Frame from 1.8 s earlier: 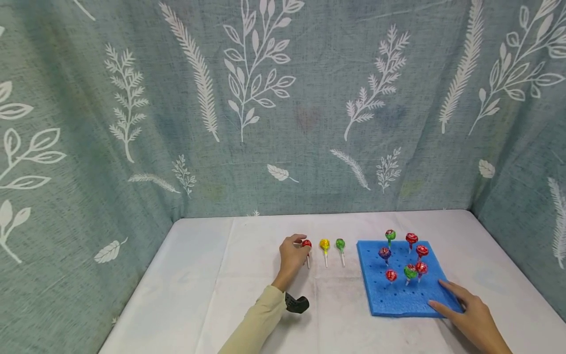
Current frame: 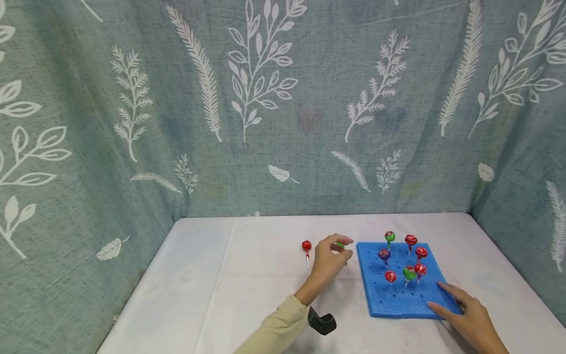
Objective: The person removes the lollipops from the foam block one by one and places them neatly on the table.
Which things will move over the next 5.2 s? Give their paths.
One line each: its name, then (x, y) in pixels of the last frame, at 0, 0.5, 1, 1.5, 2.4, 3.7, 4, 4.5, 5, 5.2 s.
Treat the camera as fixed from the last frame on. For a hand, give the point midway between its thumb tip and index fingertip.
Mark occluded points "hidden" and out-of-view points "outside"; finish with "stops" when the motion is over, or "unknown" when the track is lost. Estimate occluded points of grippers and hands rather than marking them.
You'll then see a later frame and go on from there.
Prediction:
pink lollipop with red top: (390, 277) (390, 277) (390, 277) (390, 277) (389, 275) (379, 260) (369, 256) (354, 253) (347, 252) (343, 252)
left hand: (341, 245) (354, 249) (363, 254) (372, 260) (383, 273) (372, 258) (362, 255) (349, 251) (339, 250) (337, 249)

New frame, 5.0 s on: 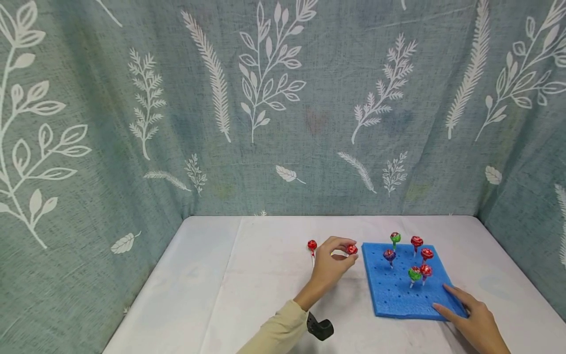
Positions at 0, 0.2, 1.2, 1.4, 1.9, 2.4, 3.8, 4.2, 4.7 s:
pink lollipop with red top: (352, 251) (349, 251) (333, 246) (329, 244) (323, 243) (319, 242) (302, 240) (297, 241) (296, 243)
left hand: (345, 249) (343, 248) (327, 242) (323, 242) (317, 240) (313, 240) (296, 237) (292, 238) (291, 241)

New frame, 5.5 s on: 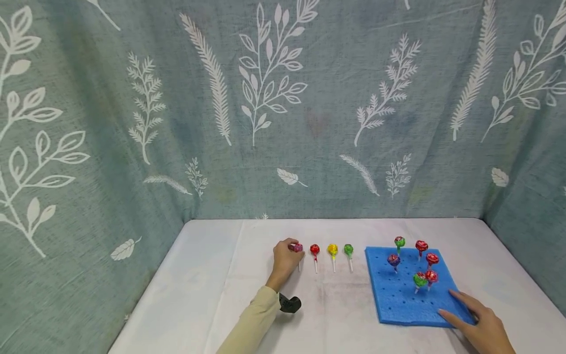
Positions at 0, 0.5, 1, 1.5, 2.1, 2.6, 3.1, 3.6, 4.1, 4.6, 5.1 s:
left hand: (290, 247) (289, 246) (290, 239) (310, 239) (330, 240) (347, 242) (361, 242) (375, 248) (384, 252) (389, 256) (390, 256)

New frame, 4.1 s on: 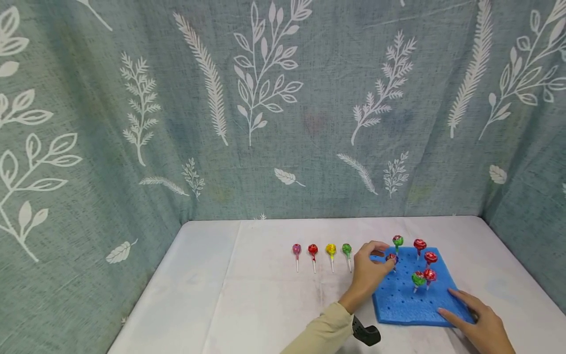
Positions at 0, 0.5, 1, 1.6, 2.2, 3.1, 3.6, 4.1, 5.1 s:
purple lollipop: (392, 259) (394, 259) (396, 258) (396, 254) (390, 251) (381, 250) (367, 249) (356, 246) (336, 246)
left hand: (381, 252) (386, 256) (388, 256) (389, 252) (383, 249) (373, 249) (358, 247) (348, 244) (328, 244)

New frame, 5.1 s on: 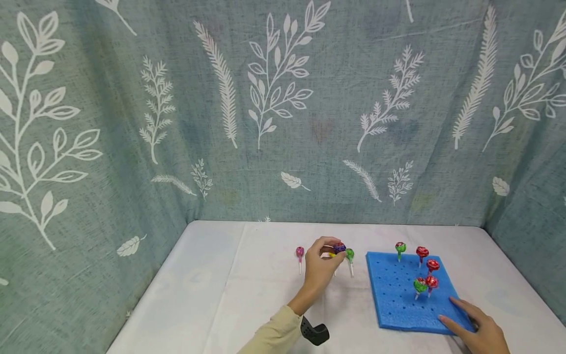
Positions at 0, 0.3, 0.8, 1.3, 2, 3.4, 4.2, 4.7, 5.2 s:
purple lollipop: (340, 249) (333, 247) (321, 247) (310, 245) (299, 243) (288, 249) stops
left hand: (332, 246) (325, 245) (314, 244) (302, 242) (291, 240) (281, 245) stops

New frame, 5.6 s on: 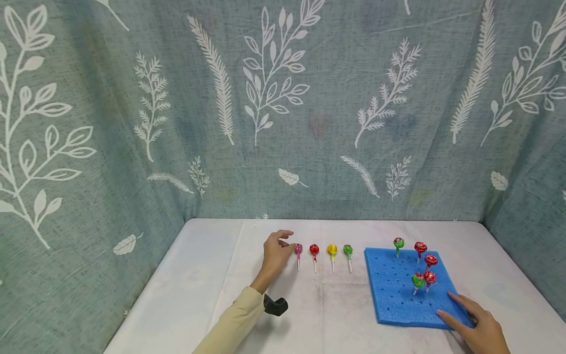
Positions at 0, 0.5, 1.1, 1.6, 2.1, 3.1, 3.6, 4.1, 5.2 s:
left hand: (284, 238) (300, 239) (322, 244) (336, 249) (353, 255) (380, 262) (393, 268) (404, 273) (413, 276)

